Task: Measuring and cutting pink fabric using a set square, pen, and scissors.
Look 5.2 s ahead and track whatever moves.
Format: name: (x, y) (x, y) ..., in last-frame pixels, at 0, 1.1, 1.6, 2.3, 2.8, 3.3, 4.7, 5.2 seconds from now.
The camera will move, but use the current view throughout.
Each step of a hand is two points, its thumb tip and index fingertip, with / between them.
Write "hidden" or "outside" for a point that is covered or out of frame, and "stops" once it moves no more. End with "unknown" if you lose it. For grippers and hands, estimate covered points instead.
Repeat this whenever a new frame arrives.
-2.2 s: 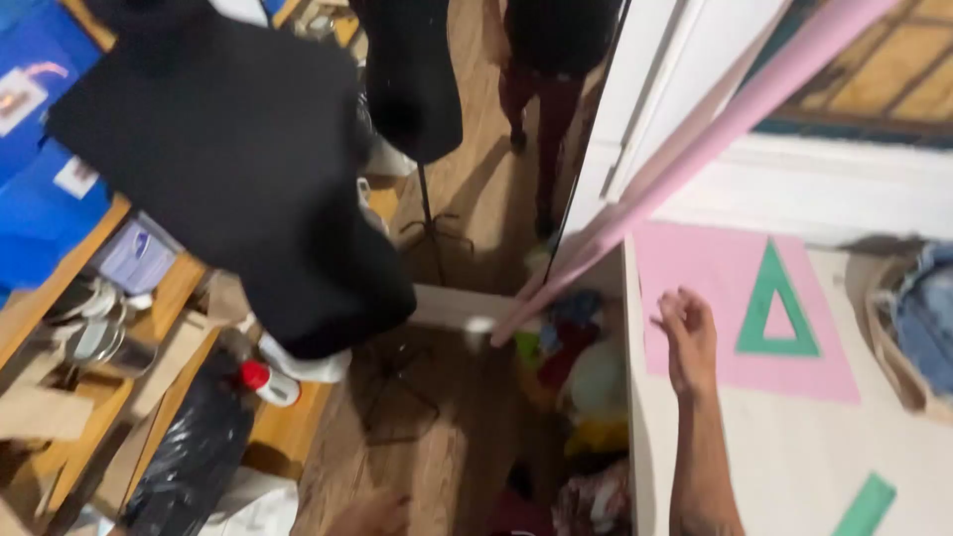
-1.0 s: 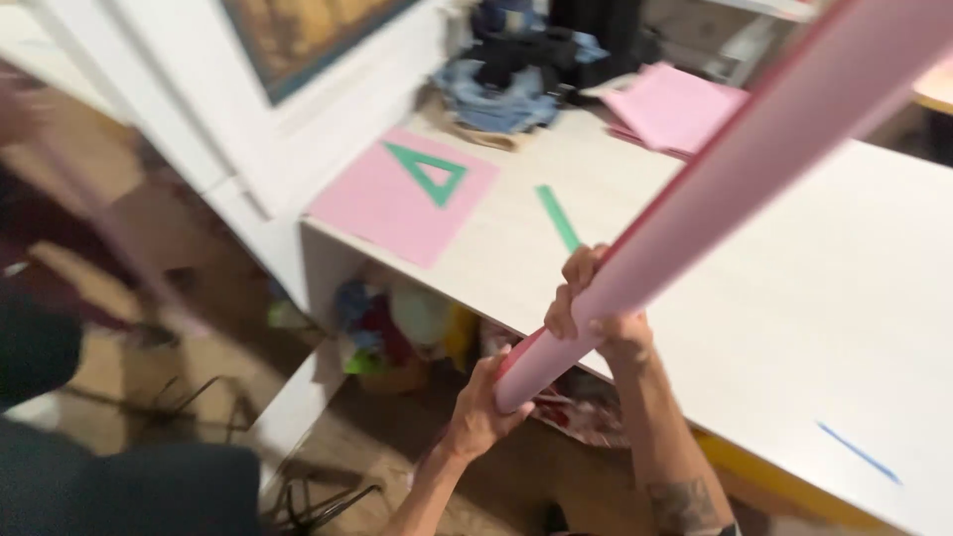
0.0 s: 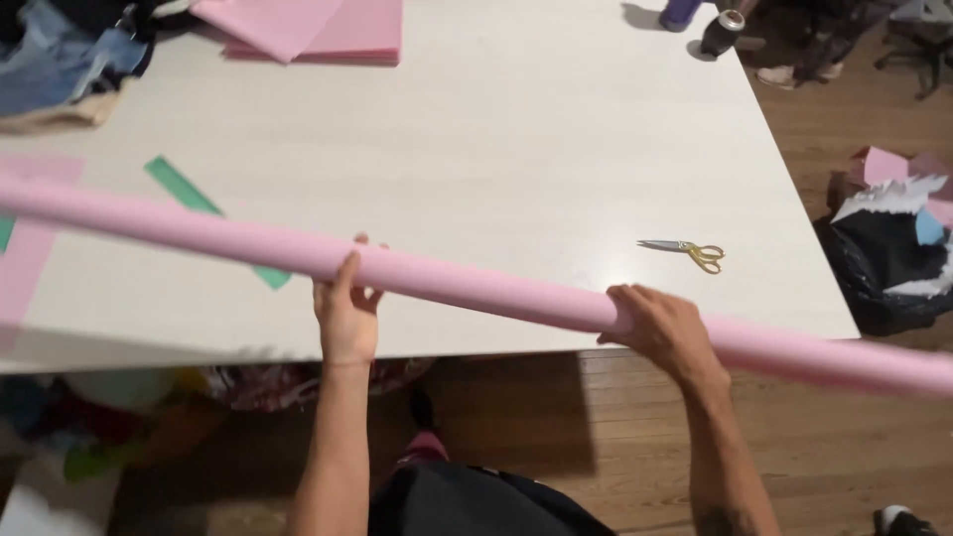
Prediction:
roll of pink fabric: (484, 290) (536, 232) (475, 237) (407, 242) (446, 192) (443, 204) (488, 196) (479, 196)
green straight ruler: (211, 216) (293, 216) (237, 291) outside hidden hidden (260, 43) (260, 43)
gold-handled scissors: (685, 250) (685, 250) (685, 250) (685, 250) (685, 250) (670, 261) (646, 248) (655, 243)
left hand: (356, 255)/(344, 239) (305, 307)/(275, 298) (287, 370)/(267, 370) (23, 413)/(8, 419) (127, 304)/(113, 303) (247, 218)/(230, 209) (476, 217)/(459, 186) (473, 212)/(448, 183)
right hand: (603, 328)/(609, 291) (662, 253)/(652, 224) (487, 263)/(474, 228) (428, 262)/(419, 231) (501, 216)/(508, 197) (658, 280)/(668, 257) (645, 290)/(653, 266) (647, 287)/(660, 264)

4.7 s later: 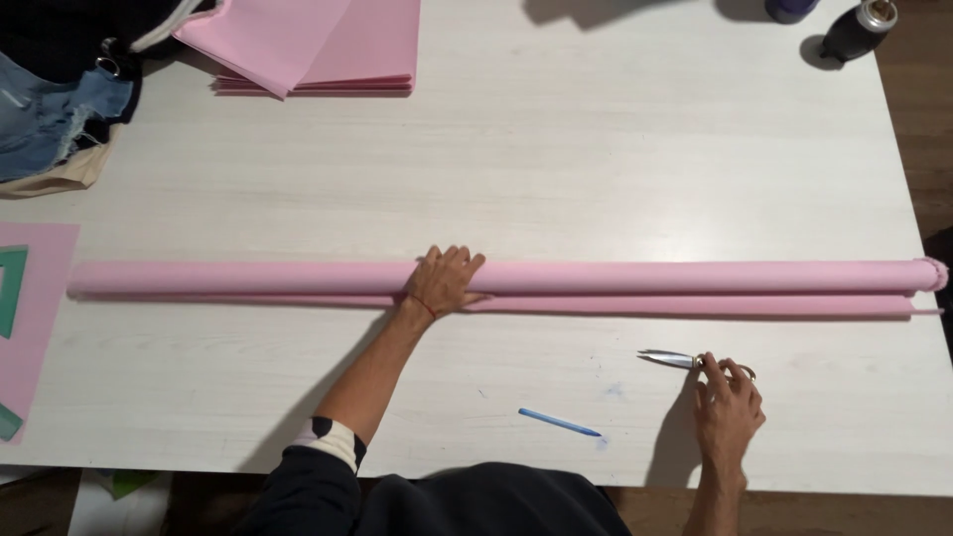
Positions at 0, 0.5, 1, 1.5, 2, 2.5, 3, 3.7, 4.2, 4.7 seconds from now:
roll of pink fabric: (506, 280) (494, 282) (486, 267) (491, 247) (508, 240) (503, 234) (498, 237) (502, 257) (483, 291) (483, 291)
gold-handled scissors: (697, 363) (709, 363) (727, 366) (727, 363) (723, 338) (711, 317) (722, 315) (722, 315) (786, 437) (838, 476)
left hand: (491, 301)/(474, 263) (486, 300)/(462, 261) (492, 289)/(483, 234) (493, 227)/(497, 188) (514, 295)/(495, 229) (505, 281)/(486, 239) (498, 243)/(487, 197) (490, 160)/(485, 119) (548, 334)/(529, 280) (520, 409)/(487, 341)
right hand: (694, 390)/(707, 362) (697, 387)/(716, 360) (710, 383)/(728, 359) (709, 377)/(729, 356) (703, 351)/(719, 335) (695, 333)/(707, 325) (543, 311)/(553, 269) (550, 390)/(559, 345) (773, 446)/(799, 426) (828, 488)/(851, 481)

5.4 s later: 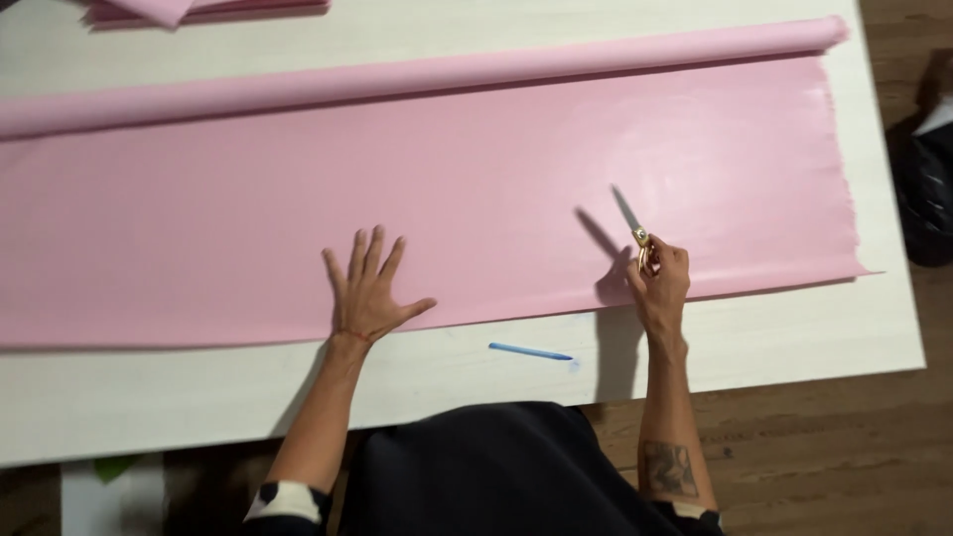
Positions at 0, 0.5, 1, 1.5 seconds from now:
gold-handled scissors: (640, 235) (597, 243) stops
left hand: (433, 304)/(398, 241) (205, 334)/(126, 318) (157, 338)/(76, 349) (139, 334)/(33, 340)
right hand: (634, 263)/(656, 241) (621, 315)/(695, 290) (684, 291)/(746, 297) (674, 288)/(738, 280)

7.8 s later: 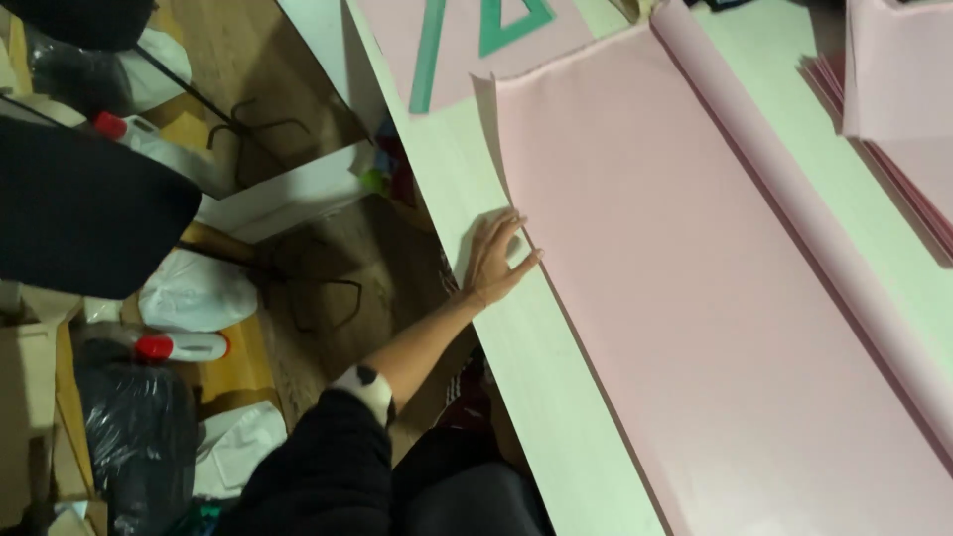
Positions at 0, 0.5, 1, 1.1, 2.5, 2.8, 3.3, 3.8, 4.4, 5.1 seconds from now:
green set square: (509, 15) (516, 79) (546, 55) (553, 52) outside outside outside stops
left hand: (540, 257)/(519, 212) (524, 142)/(521, 115) (514, 126)/(521, 99) (507, 126)/(518, 94) outside outside outside outside outside outside

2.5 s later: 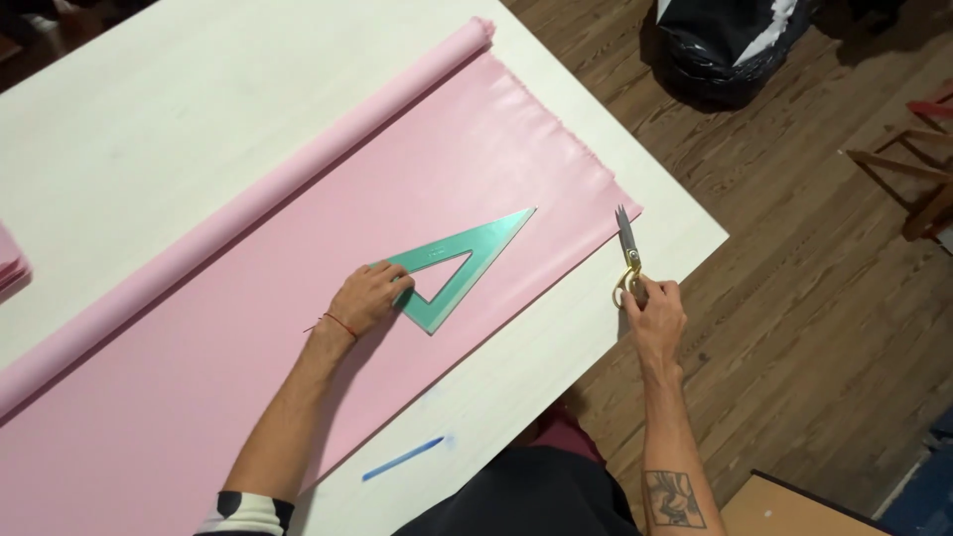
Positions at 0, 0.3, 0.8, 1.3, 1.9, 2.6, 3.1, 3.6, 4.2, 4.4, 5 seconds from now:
green set square: (444, 272) (411, 247) (408, 151) (408, 151) (408, 151) (408, 151) (400, 201) (556, 182) (554, 211) stops
gold-handled scissors: (631, 261) (669, 243) (710, 133) (718, 175) (728, 166) (714, 182) (693, 169) (671, 153) (633, 157) (631, 144) (631, 144)
left hand: (398, 293)/(405, 287) (358, 275)/(366, 265) (589, 228)/(571, 200) (631, 213)/(625, 207) (681, 279)/(661, 236) (574, 220)/(561, 202) (416, 236)/(407, 209) (516, 224)/(486, 216) (547, 261)/(534, 226) (556, 259)/(531, 232) (559, 257)/(533, 231)
right hand: (627, 293)/(642, 278) (670, 290)/(681, 271) (699, 200)/(681, 190) (713, 206)/(697, 245) (709, 207)/(694, 227) (698, 218)/(687, 235) (684, 202)/(673, 219) (660, 190)/(647, 209) (633, 204)/(645, 185) (624, 225)/(620, 194) (607, 255)/(605, 217)

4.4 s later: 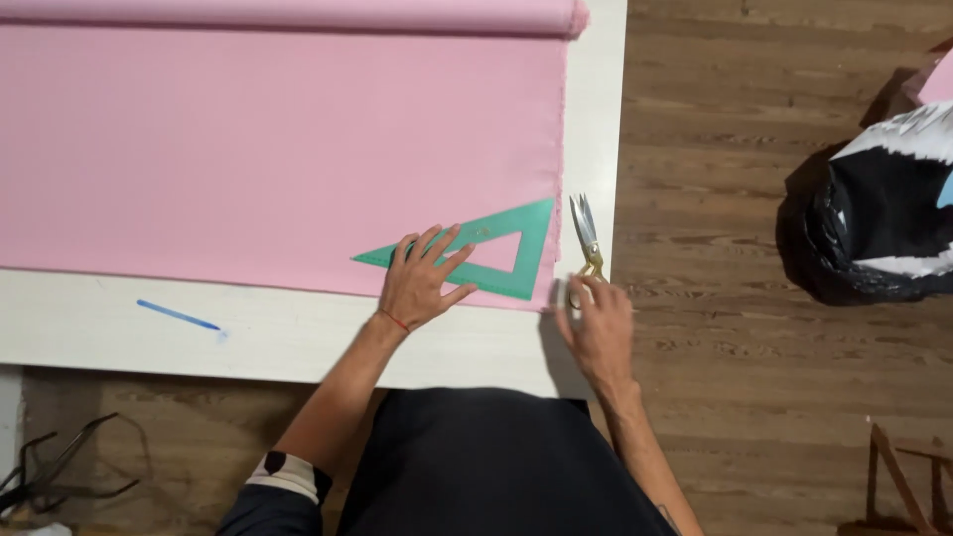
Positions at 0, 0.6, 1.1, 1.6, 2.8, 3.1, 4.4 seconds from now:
green set square: (484, 253) (488, 258) (494, 258) (500, 261) (504, 260) (502, 259) (445, 286)
gold-handled scissors: (591, 253) (591, 253) (591, 253) (591, 253) (591, 253) (591, 253) (553, 338)
left hand: (475, 295)/(472, 254) (479, 294)/(474, 255) (483, 292)/(477, 253) (488, 297)/(481, 258) (492, 297)/(483, 257) (492, 298)/(483, 257) (445, 413)/(430, 410)
right hand: (555, 310)/(574, 280) (522, 324)/(545, 291) (527, 324)/(548, 293) (531, 327)/(553, 296) (537, 327)/(555, 298) (537, 327)/(555, 298) (577, 366)/(602, 342)

